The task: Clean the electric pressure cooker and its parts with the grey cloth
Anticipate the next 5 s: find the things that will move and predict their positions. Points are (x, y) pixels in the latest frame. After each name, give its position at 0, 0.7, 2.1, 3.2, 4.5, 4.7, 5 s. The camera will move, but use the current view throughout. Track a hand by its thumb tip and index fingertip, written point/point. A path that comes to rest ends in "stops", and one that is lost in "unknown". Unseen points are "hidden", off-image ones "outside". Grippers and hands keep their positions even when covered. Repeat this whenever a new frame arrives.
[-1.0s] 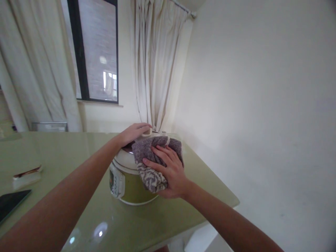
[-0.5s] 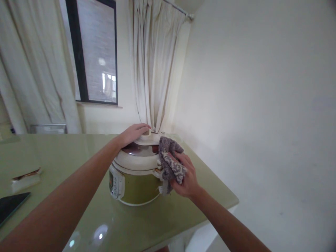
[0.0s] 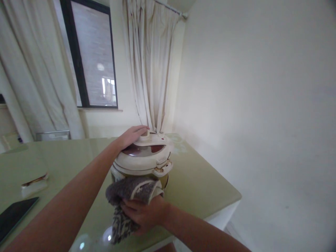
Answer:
grey patterned cloth: (131, 203) (177, 167) (163, 136) hidden (171, 141) (171, 170) (169, 179)
right hand: (126, 235)/(124, 210) (178, 167)/(174, 160) (152, 134)/(155, 135) unknown

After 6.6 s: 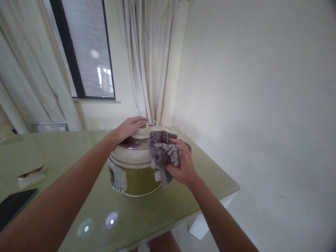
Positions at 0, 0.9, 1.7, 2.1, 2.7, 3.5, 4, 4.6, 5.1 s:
grey patterned cloth: (166, 153) (131, 199) (172, 132) (174, 161) (140, 191) (157, 121) (163, 139) (172, 164) (132, 190)
white and green electric pressure cooker: (138, 162) (140, 160) (139, 161) (139, 162) (141, 155) (139, 162) (139, 161) (140, 162) (141, 154)
right hand: (165, 164)/(162, 147) (130, 213)/(122, 206) (168, 125)/(164, 129) (173, 153)/(169, 150) (133, 207)/(131, 188) (151, 114)/(152, 121) unknown

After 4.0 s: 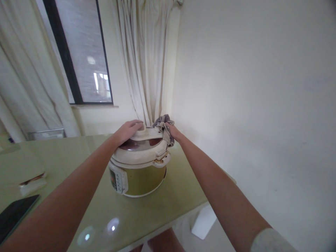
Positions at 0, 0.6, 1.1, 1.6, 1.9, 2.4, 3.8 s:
grey patterned cloth: (161, 140) (171, 163) (133, 189) (132, 189) (129, 166) (124, 176) (128, 197)
white and green electric pressure cooker: (139, 162) (140, 163) (141, 155) (141, 156) (152, 145) (145, 146) (140, 158)

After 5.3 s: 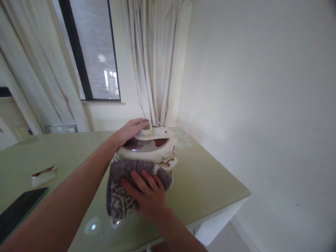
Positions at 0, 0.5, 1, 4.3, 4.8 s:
grey patterned cloth: (131, 186) (175, 175) hidden hidden (143, 191)
white and green electric pressure cooker: (147, 150) (143, 162) (143, 162) (144, 163) (145, 155)
right hand: (130, 197)/(126, 180) (175, 171)/(169, 166) unknown

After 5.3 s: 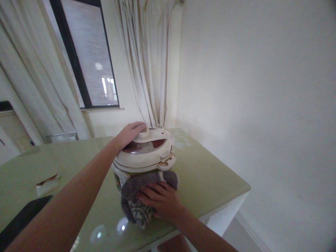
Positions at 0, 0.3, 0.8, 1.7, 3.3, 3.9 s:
grey patterned cloth: (144, 196) (163, 187) (159, 178) (151, 157) (94, 184) (160, 180)
white and green electric pressure cooker: (144, 157) (143, 164) (143, 166) (137, 169) (140, 161) (129, 171)
left hand: (146, 125)/(148, 126) (146, 125)/(148, 126) (145, 125)/(148, 127) (147, 125)/(148, 128) (68, 185)/(87, 172) (163, 201)/(172, 185)
right hand: (146, 208)/(138, 197) (162, 194)/(161, 180) unknown

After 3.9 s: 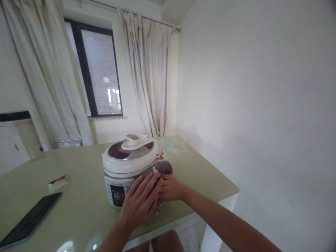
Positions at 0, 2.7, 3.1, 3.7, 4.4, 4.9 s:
grey patterned cloth: (156, 178) (102, 185) (113, 203) (119, 196) (122, 198) (125, 196)
white and green electric pressure cooker: (130, 168) (134, 172) (134, 170) (137, 169) (137, 169) (138, 167)
left hand: (157, 195)/(164, 180) (109, 165)/(113, 168) (114, 194)/(104, 183) (119, 188)/(105, 179) (128, 193)/(104, 178) (135, 192)/(110, 176)
right hand: (154, 196)/(149, 202) (129, 138)/(130, 135) (127, 139)/(130, 135) (130, 139)/(133, 134) (129, 140)/(135, 137) (129, 137)/(136, 135)

